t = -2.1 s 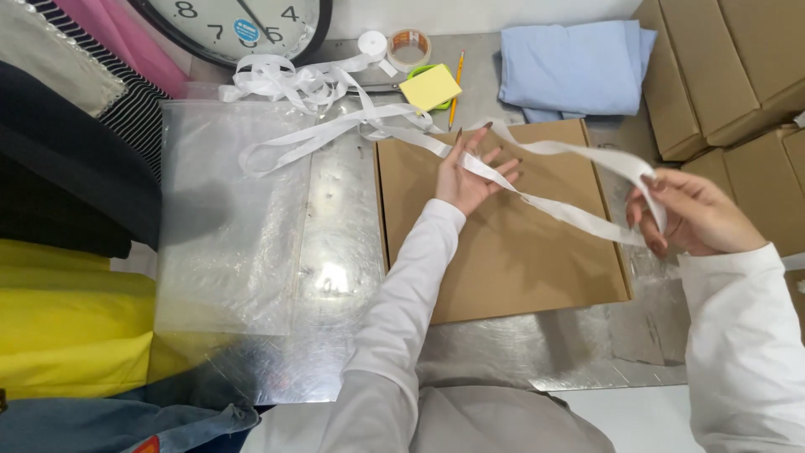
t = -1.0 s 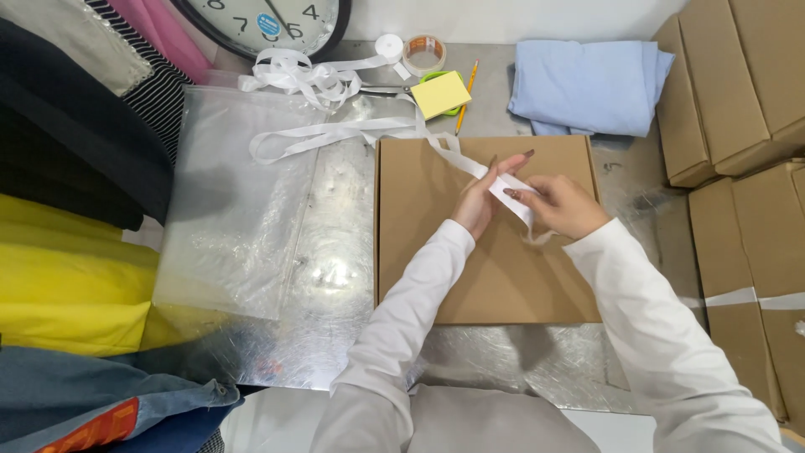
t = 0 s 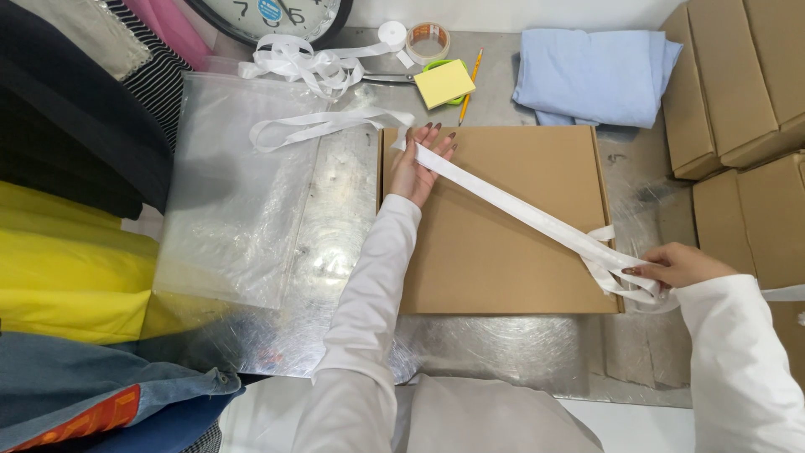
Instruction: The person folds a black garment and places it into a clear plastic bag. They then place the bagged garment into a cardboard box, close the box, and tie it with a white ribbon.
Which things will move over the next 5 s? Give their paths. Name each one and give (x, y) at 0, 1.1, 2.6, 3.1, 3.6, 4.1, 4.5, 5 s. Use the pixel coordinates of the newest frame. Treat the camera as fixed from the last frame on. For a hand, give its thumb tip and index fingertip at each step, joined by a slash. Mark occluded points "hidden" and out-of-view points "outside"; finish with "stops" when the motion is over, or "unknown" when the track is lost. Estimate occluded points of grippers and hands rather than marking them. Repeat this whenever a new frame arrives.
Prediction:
long white ribbon: (509, 204) (492, 226) (489, 204) (488, 201) (451, 210) (477, 175) (453, 187) (369, 175)
left hand: (412, 135)/(429, 129) (464, 167)/(486, 179) (363, 149)/(378, 148) (341, 147)/(358, 142) (302, 128)/(306, 125) (266, 135)/(190, 155) (440, 185)/(437, 197) (215, 171)/(217, 181)
right hand: (628, 270)/(640, 286) (488, 204)/(484, 203) (538, 203)/(535, 209) (570, 194)/(578, 208) (430, 217)/(428, 184) (506, 192)/(502, 201) (467, 194)/(466, 192) (556, 189)/(558, 197)

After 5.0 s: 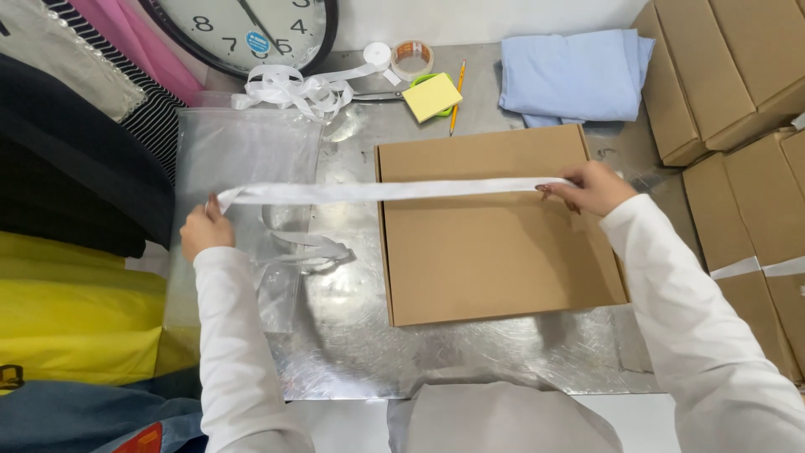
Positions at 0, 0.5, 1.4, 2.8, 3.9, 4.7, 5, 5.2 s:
long white ribbon: (365, 193) (346, 215) (372, 220) (501, 185) (502, 216) (484, 221) (482, 219) (480, 211)
left hand: (211, 204)/(214, 214) (503, 204)/(498, 165) (484, 187)/(480, 163) (346, 136)/(349, 156) (397, 217)/(395, 228) (364, 231)/(360, 242) (370, 237)/(369, 238) (371, 225)/(372, 231)
right hand: (551, 188)/(553, 195) (488, 191)/(486, 188) (490, 210)/(488, 202) (768, 99)/(787, 51) (641, 213)/(629, 226) (596, 204)/(591, 206) (583, 203)/(580, 203) (581, 199)/(577, 202)

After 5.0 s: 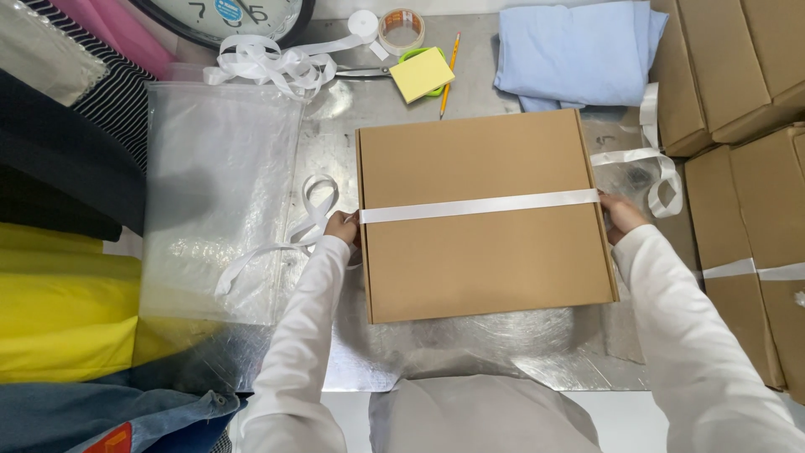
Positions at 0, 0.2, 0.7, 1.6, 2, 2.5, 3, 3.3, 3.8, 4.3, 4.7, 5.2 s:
flat brown cardboard box: (483, 213) (484, 208) (484, 171) (526, 109) (542, 215) (508, 243) (480, 243) (476, 245) (470, 238) (470, 238) (465, 234) (460, 237)
long white ribbon: (481, 205) (479, 197) (483, 174) (500, 180) (357, 163) (648, 153) (636, 172) (622, 176) (613, 176) (626, 193) (626, 194) (612, 192)
left hand: (364, 220)/(362, 221) (364, 208)/(366, 213) (351, 177)/(358, 174) (347, 158)/(353, 137) (345, 197)/(355, 182) (342, 229)/(348, 229) (323, 254)/(336, 252) (337, 249)/(340, 255) (311, 259)/(316, 255) (334, 240)/(341, 281) (333, 238)/(329, 254) (318, 240)/(326, 230)
right hand: (588, 191)/(583, 190) (585, 188)/(581, 190) (598, 157)/(591, 148) (647, 124)/(653, 107) (632, 177)/(633, 167) (637, 220)/(639, 221) (611, 243)/(604, 243) (609, 244)/(598, 246) (615, 227)/(612, 223) (602, 245)/(599, 273) (578, 228)/(588, 241) (581, 212)/(580, 221)

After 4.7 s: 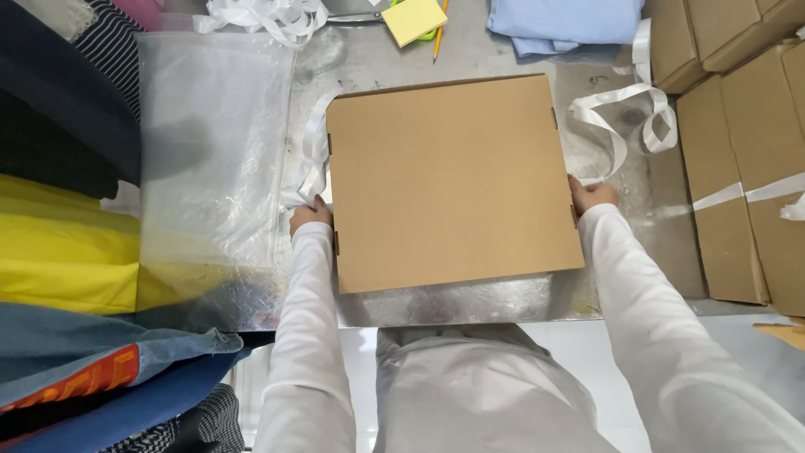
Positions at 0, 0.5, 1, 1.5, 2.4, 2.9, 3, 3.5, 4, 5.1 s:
long white ribbon: (613, 141) (599, 139) (582, 133) (597, 112) (547, 132) (543, 42) (533, 36) (424, 108) (421, 110) (441, 121)
left hand: (320, 196)/(317, 214) (305, 196)/(313, 187) (324, 167)/(330, 181) (336, 160)/(340, 163) (392, 157)/(386, 144) (422, 127)/(423, 121) (431, 127)/(427, 110) (478, 144)/(474, 129) (483, 118)/(483, 121) (470, 104)/(485, 114)
right hand: (565, 178)/(575, 192) (568, 162)/(567, 172) (581, 134)/(574, 142) (594, 109)/(586, 148) (501, 105)/(504, 117) (504, 73)/(512, 79) (498, 76)/(511, 80) (426, 115)/(422, 121) (425, 98)/(421, 114) (422, 57)/(433, 117)

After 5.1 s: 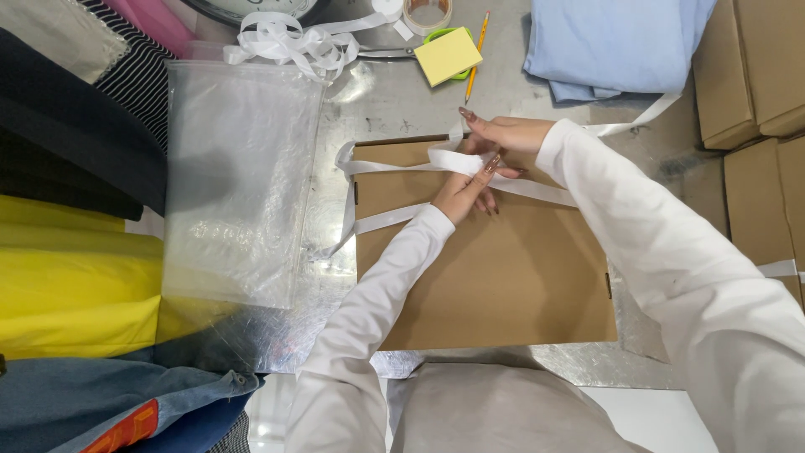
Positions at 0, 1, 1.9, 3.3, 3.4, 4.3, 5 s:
flat brown cardboard box: (479, 237) (479, 237) (479, 237) (482, 227) (480, 226) (530, 225) (523, 219)
long white ribbon: (465, 165) (481, 173) (481, 194) (494, 188) (488, 184) (498, 178) (502, 183)
left hand: (498, 162)/(512, 169) (492, 168)/(511, 177) (460, 173)/(452, 175) (476, 146)/(462, 144) (469, 145)/(454, 144) (468, 139)/(448, 154) (435, 125)/(420, 137)
right hand: (453, 120)/(458, 170) (524, 122)/(510, 135) (525, 207)/(526, 207) (510, 331)/(508, 340) (523, 325)/(523, 334) (607, 265)/(606, 274) (637, 272)/(627, 284)

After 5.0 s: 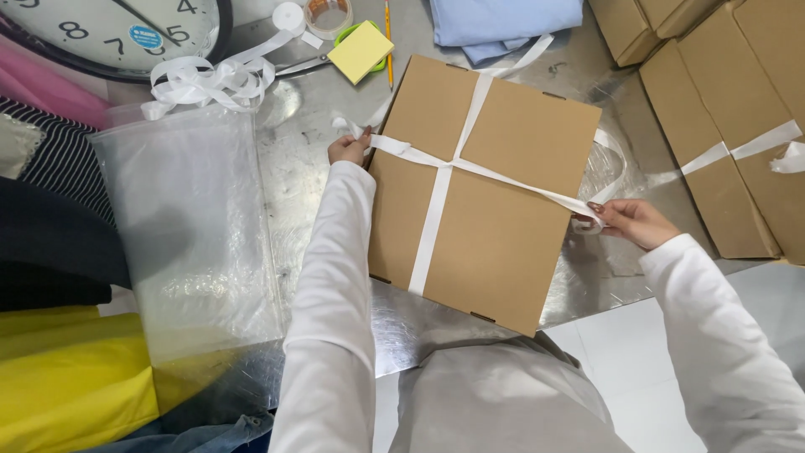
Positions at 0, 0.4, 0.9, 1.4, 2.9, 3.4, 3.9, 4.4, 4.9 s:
flat brown cardboard box: (477, 191) (476, 189) (473, 200) (480, 195) (477, 200) (483, 189) (499, 14) (515, 36) (492, 168)
long white ribbon: (450, 164) (461, 169) (447, 176) (453, 174) (454, 175) (468, 169) (467, 110) (496, 95) (474, 169)
left hand: (371, 128)/(360, 144) (370, 143)/(351, 162) (373, 159)/(361, 158) (372, 150)/(308, 117) (373, 163)/(346, 165) (373, 171)/(358, 169) (333, 85)/(331, 100) (326, 105)/(328, 102) (321, 144)/(334, 139)
right hand: (597, 207)/(592, 221) (611, 207)/(602, 205) (576, 216)/(575, 224) (581, 216)/(581, 224) (578, 213)/(576, 220) (585, 179)/(581, 196) (616, 43)/(633, 23) (614, 30)/(636, 20) (591, 130)/(604, 139)

